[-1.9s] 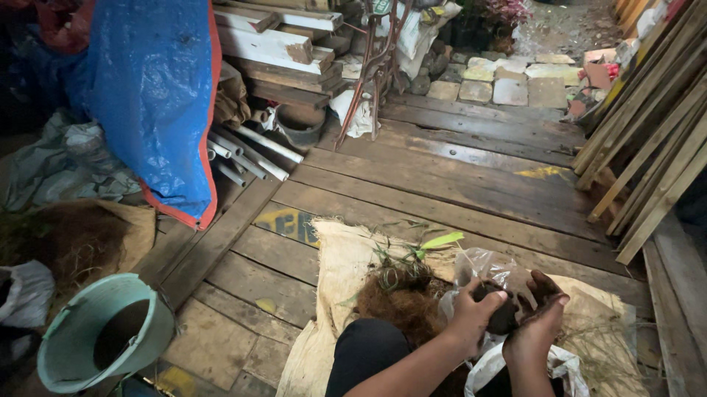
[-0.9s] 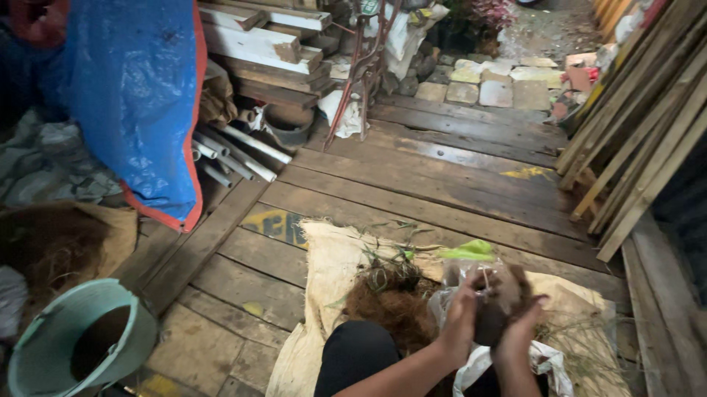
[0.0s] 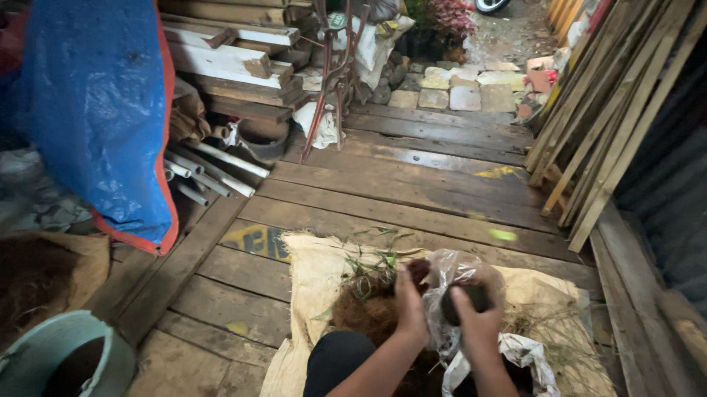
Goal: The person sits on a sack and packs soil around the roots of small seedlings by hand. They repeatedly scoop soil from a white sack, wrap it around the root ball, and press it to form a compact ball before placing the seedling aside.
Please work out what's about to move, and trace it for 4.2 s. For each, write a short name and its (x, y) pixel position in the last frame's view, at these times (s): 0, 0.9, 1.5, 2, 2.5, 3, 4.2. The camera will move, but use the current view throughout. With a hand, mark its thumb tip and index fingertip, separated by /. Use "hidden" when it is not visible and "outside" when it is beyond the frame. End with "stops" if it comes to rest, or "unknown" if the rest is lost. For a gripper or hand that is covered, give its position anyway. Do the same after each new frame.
soil ball with green-leafed seedling: (465, 302) (431, 294) (428, 295) (448, 290) (437, 301) (429, 299) (432, 292)
left hand: (397, 266)/(422, 263) (389, 268)/(426, 271) (375, 271)/(402, 257) (416, 277)/(444, 272) (400, 276)/(427, 283) (388, 275)/(409, 270) (412, 264)/(420, 279)
right hand: (456, 291)/(465, 282) (475, 289)/(479, 264) (415, 290)/(431, 283) (440, 282)/(450, 271) (476, 273)/(463, 262) (445, 278)/(426, 275) (482, 285)/(461, 272)

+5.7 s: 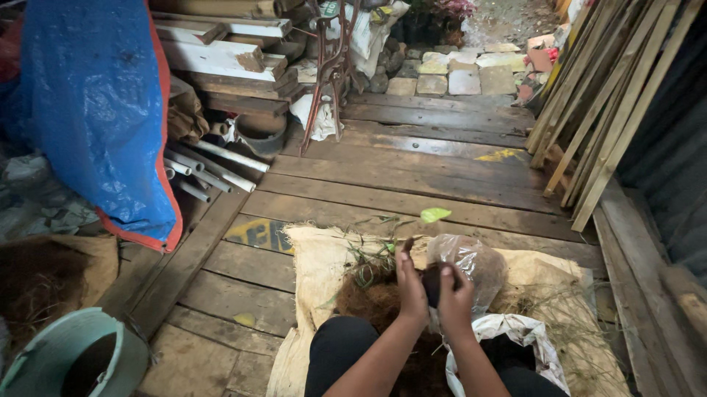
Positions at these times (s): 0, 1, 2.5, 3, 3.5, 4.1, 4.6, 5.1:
soil ball with green-leafed seedling: (439, 285) (439, 287) (437, 272) (456, 284) (445, 286) stops
left hand: (401, 257)/(411, 244) (408, 257)/(435, 267) (428, 257)/(425, 258) (438, 259)/(467, 267) (431, 258)/(455, 268) (439, 267)/(452, 273) (429, 263)/(450, 268) (436, 264)/(462, 273)
right hand: (447, 267)/(441, 263) (477, 265)/(449, 251) (456, 270)/(459, 247) (503, 273)/(498, 255) (474, 279)/(470, 261) (466, 277)/(463, 258) (462, 282)/(458, 261) (483, 276)/(473, 257)

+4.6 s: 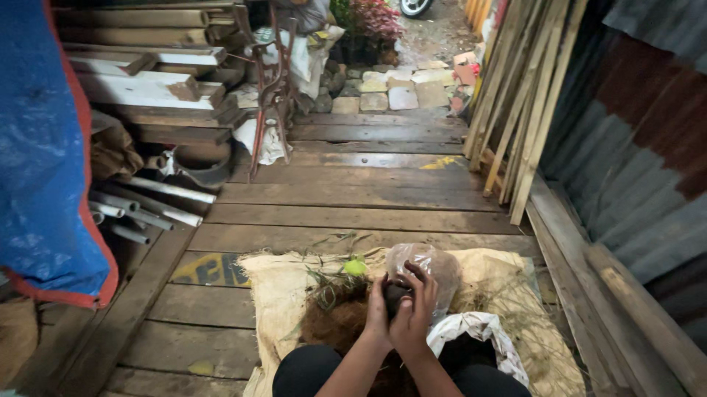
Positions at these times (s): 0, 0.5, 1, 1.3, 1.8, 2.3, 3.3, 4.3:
soil ball with green-leafed seedling: (397, 298) (399, 299) (394, 299) (396, 297) (389, 293) (390, 298) (393, 296) (386, 308)
left hand: (380, 278)/(400, 280) (385, 278)/(411, 283) (375, 273)/(397, 277) (382, 272)/(408, 277) (359, 265)/(383, 267) (365, 274)/(388, 272) (381, 271)/(393, 280) (326, 285)/(337, 264)
right hand: (407, 294)/(402, 273) (426, 285)/(416, 267) (422, 285)/(415, 269) (414, 287)/(410, 267) (419, 282)/(413, 265) (401, 293)/(404, 267) (407, 290)/(400, 268) (396, 283)/(383, 276)

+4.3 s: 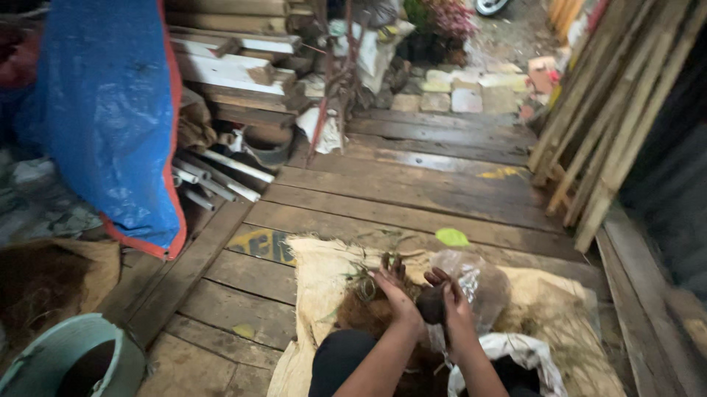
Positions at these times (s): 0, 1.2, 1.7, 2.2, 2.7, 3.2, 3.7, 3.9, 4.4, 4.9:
soil ball with green-leafed seedling: (433, 304) (446, 339) (433, 356) (446, 363) (439, 365) (439, 364) (441, 363) (437, 360) (427, 362) (452, 349)
left hand: (374, 272)/(386, 253) (431, 335)/(430, 319) (413, 321)/(417, 324) (438, 330)/(443, 343) (429, 334)/(448, 339) (435, 336)/(444, 343) (428, 332)/(435, 339) (421, 324)/(438, 335) (378, 324)/(391, 310) (403, 320)/(413, 306)
right hand: (449, 281)/(434, 271) (482, 315)/(447, 309) (478, 324)/(446, 310) (463, 356)/(447, 317) (448, 358)/(445, 325) (424, 368)/(434, 332) (464, 363)/(457, 328) (480, 341)/(466, 320) (417, 346)/(421, 329) (441, 336)/(446, 329)

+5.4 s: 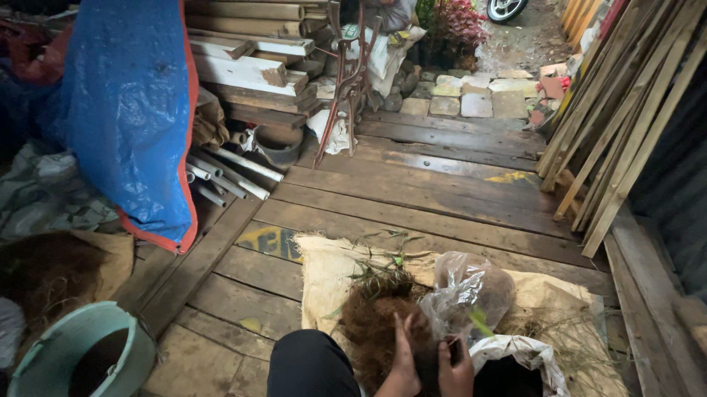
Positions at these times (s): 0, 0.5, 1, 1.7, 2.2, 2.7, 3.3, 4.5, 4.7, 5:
soil ball with green-leafed seedling: (435, 362) (439, 357) (429, 367) (426, 360) (417, 361) (413, 359) (447, 365) (457, 352) (468, 352) (470, 350)
left hand: (394, 314)/(420, 310) (377, 321)/(399, 312) (388, 319)/(416, 307) (396, 318)/(418, 302) (371, 318)/(395, 308) (383, 316)/(421, 306) (423, 340)/(452, 345) (425, 340)/(437, 323) (421, 337)/(430, 317) (427, 333)/(443, 330)
right hand: (441, 334)/(439, 327) (429, 338)/(433, 334) (448, 341)/(437, 336) (443, 351)/(436, 329) (418, 359)/(419, 333) (423, 356)/(420, 333) (479, 344)/(471, 325) (451, 347)/(460, 334) (457, 345)/(462, 334) (460, 344)/(464, 335)

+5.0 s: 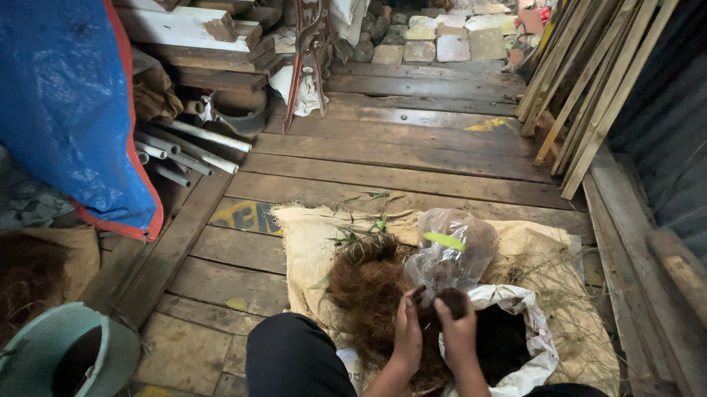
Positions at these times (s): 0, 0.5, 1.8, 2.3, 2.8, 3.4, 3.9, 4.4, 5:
soil ball with green-leafed seedling: (451, 305) (427, 328) (442, 325) (443, 315) (438, 307) (434, 308) (430, 314) stops
left hand: (406, 296)/(423, 290) (407, 297)/(421, 299) (428, 300)/(435, 302) (427, 296)/(430, 296) (420, 291)/(435, 292) (413, 287)/(435, 292) (411, 294)/(431, 298) stops
right hand: (441, 301)/(445, 292) (460, 304)/(442, 285) (492, 317)/(477, 297) (476, 282)/(462, 279) (470, 337)/(486, 317) (471, 354)/(473, 336) (484, 362)/(487, 345) (503, 330)/(495, 330) (510, 324)/(501, 336)

